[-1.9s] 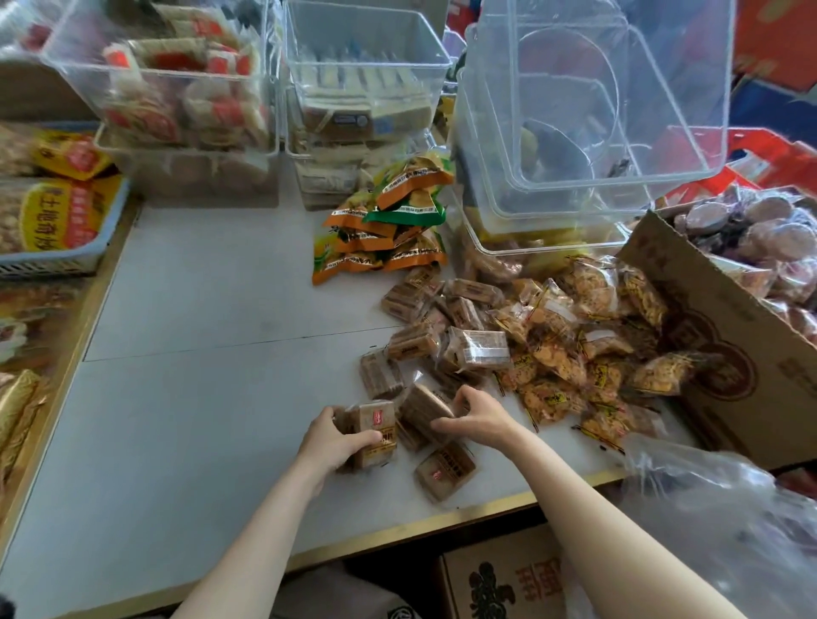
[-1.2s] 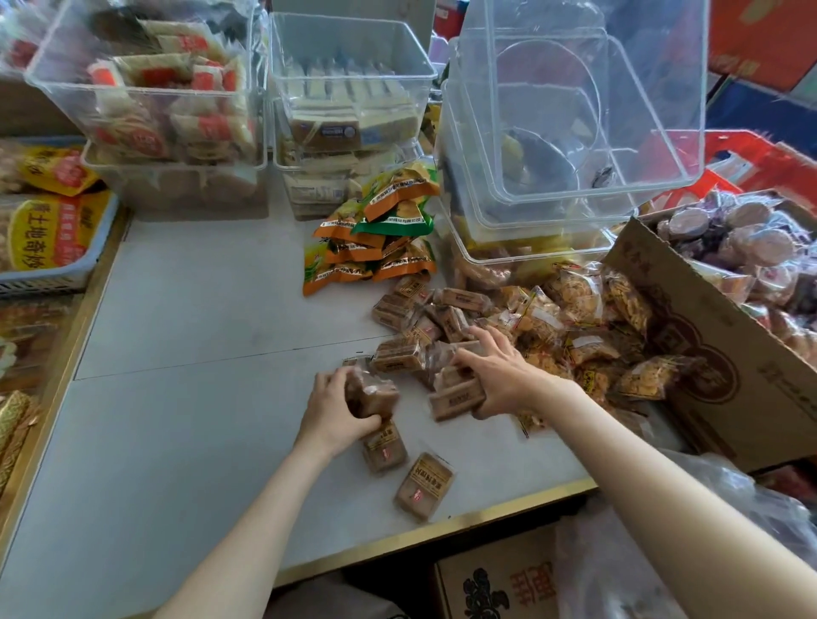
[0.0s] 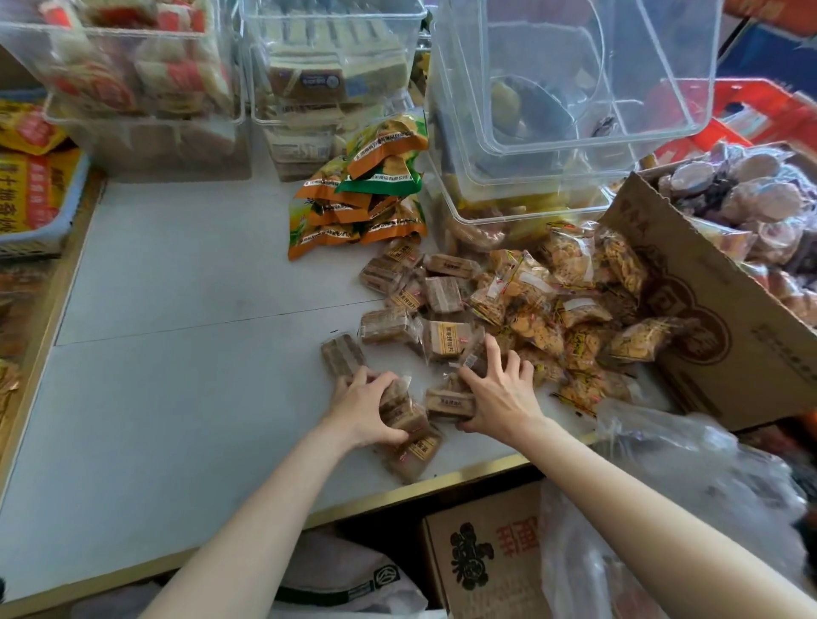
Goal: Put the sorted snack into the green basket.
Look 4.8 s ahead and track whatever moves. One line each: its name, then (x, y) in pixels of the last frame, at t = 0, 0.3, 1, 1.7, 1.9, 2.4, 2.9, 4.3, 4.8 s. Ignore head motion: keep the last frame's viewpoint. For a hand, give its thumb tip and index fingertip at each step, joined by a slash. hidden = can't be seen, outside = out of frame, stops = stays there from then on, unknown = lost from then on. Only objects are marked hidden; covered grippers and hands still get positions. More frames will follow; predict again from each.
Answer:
bunch of brown wrapped snacks: (400, 411) (403, 416) (355, 407) hidden hidden outside outside outside hidden
bunch of brown wrapped snacks: (453, 393) (454, 397) (424, 378) outside outside outside outside outside hidden
left hand: (408, 433)/(397, 374) (406, 446)/(404, 377) (371, 427)/(341, 372) unknown
right hand: (457, 424)/(460, 363) (456, 437)/(438, 357) (419, 413)/(425, 345) outside outside outside outside outside outside

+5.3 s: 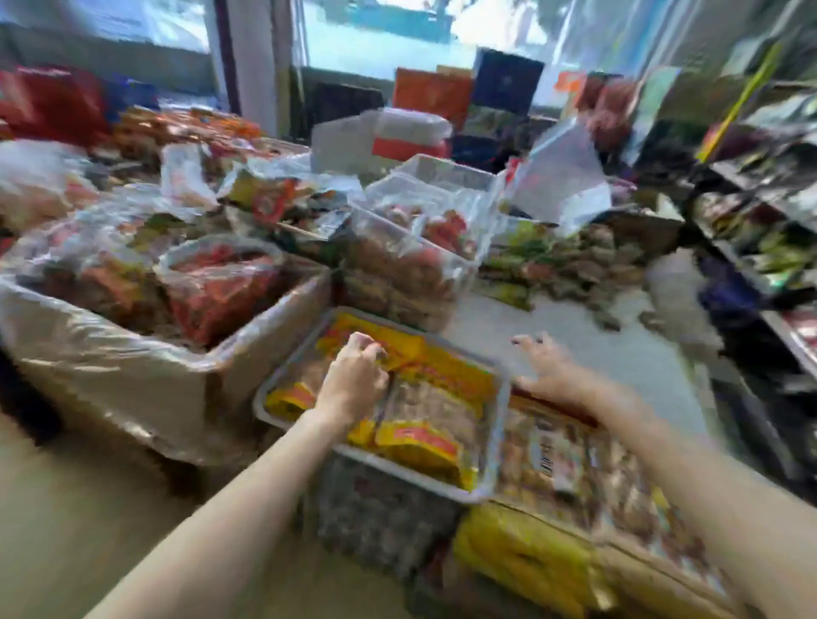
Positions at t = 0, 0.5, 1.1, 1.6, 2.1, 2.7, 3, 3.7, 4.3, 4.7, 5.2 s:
bunch of brown wrapped snacks: hidden (653, 323) (653, 323) (653, 323) (650, 322) (634, 339) (631, 335) (609, 328) (619, 343) (626, 342) (631, 320)
bunch of brown wrapped snacks: hidden hidden hidden hidden hidden (620, 298) (629, 295) (630, 303) (602, 296) (623, 313) (634, 297)
left hand: (380, 367)/(379, 353) (696, 445)/(683, 442) (802, 423)/(778, 419) (728, 365)/(703, 340) (674, 342)/(648, 330) (653, 338)/(627, 329) (647, 332)/(632, 333) (630, 330)/(603, 312) (644, 342)/(617, 336) (648, 341)/(627, 335) (653, 319)/(632, 313)
right hand: (515, 379)/(513, 337) outside outside (799, 360)/(771, 341) (670, 323)/(658, 322) (627, 299)/(611, 290) (640, 301)/(624, 293) (640, 309)/(610, 290) (614, 302)/(582, 287) (639, 321)/(608, 307) (649, 305)/(623, 289)

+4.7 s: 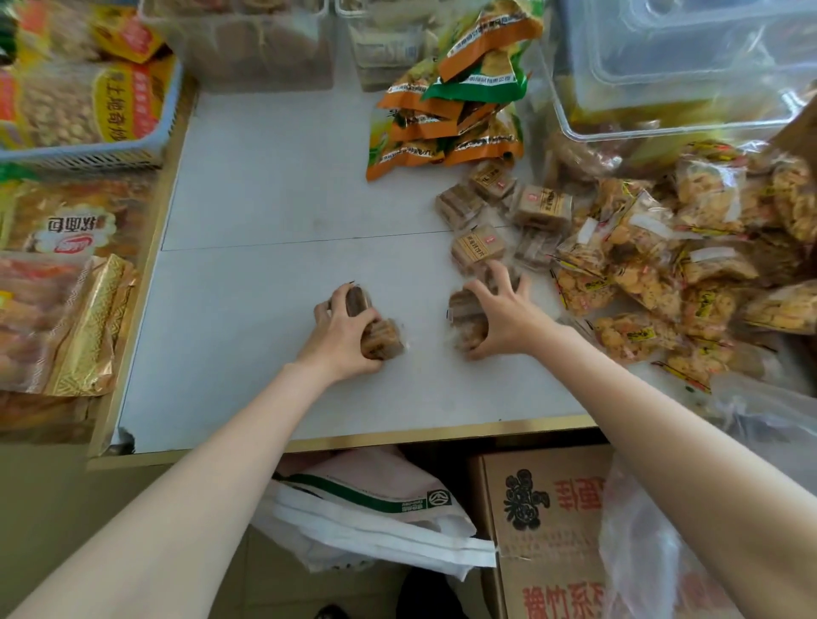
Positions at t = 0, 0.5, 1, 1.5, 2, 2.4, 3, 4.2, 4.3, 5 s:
bunch of brown wrapped snacks: (374, 328) (415, 314) (422, 332) (310, 344) outside outside outside outside (4, 69) hidden
bunch of brown wrapped snacks: (470, 319) (537, 330) (532, 370) (386, 321) outside outside outside outside (11, 50) outside
left hand: (382, 360)/(380, 319) (423, 348)/(418, 303) (426, 367)/(422, 319) (330, 380)/(309, 326) outside outside outside outside (13, 71)/outside outside
right hand: (468, 355)/(467, 286) (525, 364)/(547, 299) (520, 407)/(518, 334) (367, 348)/(413, 276) outside outside outside (6, 56)/(14, 36) (23, 66)/(19, 42) outside

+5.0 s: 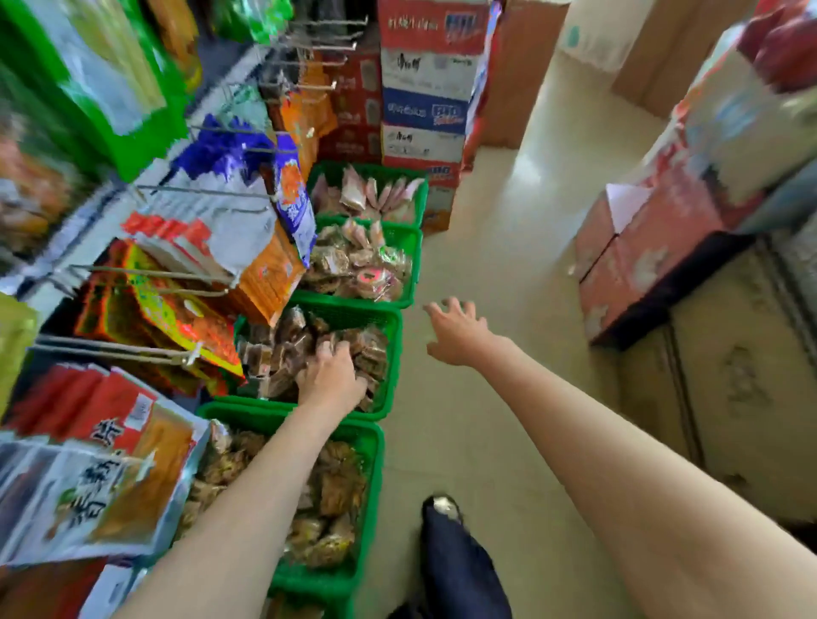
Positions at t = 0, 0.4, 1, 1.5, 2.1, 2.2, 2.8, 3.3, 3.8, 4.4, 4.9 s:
left hand: (361, 373)/(342, 339) outside unknown

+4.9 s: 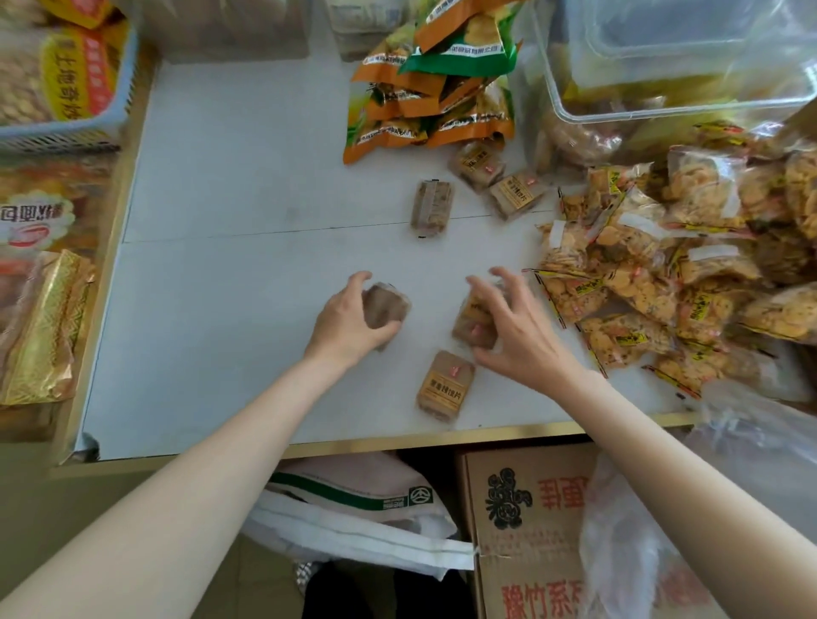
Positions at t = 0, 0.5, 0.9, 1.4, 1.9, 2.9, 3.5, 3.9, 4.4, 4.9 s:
bunch of brown wrapped snacks: (384, 308) (447, 352) (363, 297) (353, 295) (353, 297) (376, 334) (363, 350) (416, 344) (430, 341) (295, 318)
bunch of brown wrapped snacks: (479, 319) (487, 314) (474, 300) (463, 174) (466, 227) (477, 297) (440, 326) (482, 273) (497, 236) (352, 230)
left hand: (397, 318)/(368, 269) (459, 391)/(443, 304) (367, 319)/(355, 253) (366, 317)/(328, 257) (366, 322)/(335, 261) (391, 340)/(357, 260) (376, 372)/(340, 325) (416, 391)/(406, 315) (430, 369)/(440, 288) (306, 341)/(253, 287)
right hand: (473, 351)/(468, 279) (477, 329)/(491, 275) (498, 217)/(496, 174) (446, 188)/(452, 155) (471, 250)/(460, 183) (464, 319)/(466, 275) (428, 361)/(437, 292) (459, 301)/(497, 198) (472, 259)/(517, 174) (321, 246)/(370, 194)

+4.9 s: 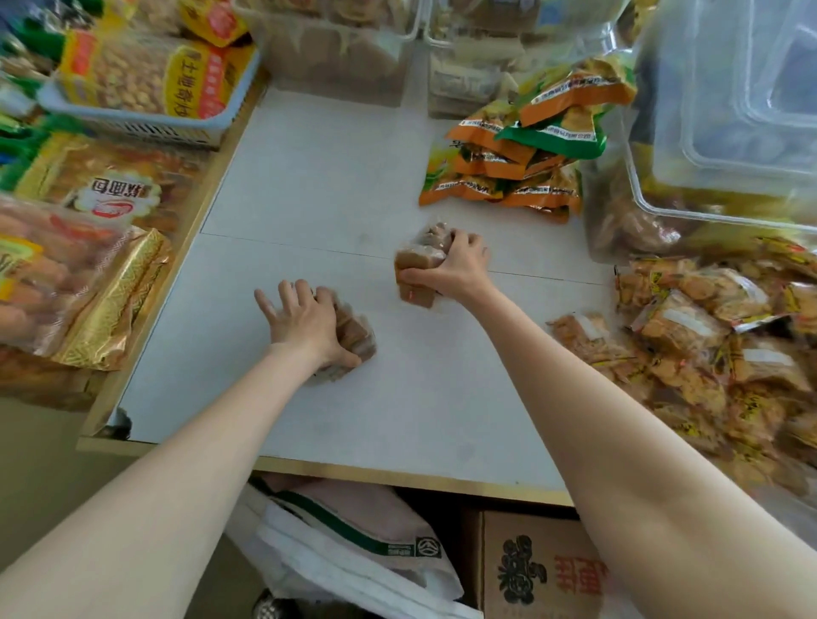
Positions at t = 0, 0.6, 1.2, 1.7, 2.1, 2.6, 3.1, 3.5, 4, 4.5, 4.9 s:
bunch of brown wrapped snacks: (349, 337) (332, 344) (319, 359) (50, 328) outside outside outside outside outside (70, 16) outside
bunch of brown wrapped snacks: (423, 265) (410, 320) (391, 332) (95, 295) outside outside outside outside outside (81, 1) outside
left hand: (359, 361)/(319, 299) (348, 368)/(301, 310) (331, 382)/(286, 324) (70, 351)/(15, 271) outside outside outside outside outside (77, 14)/outside outside
right hand: (396, 275)/(447, 237) (388, 364)/(392, 289) (378, 378)/(378, 296) (67, 334)/(161, 241) outside outside outside outside outside (87, 11)/outside outside

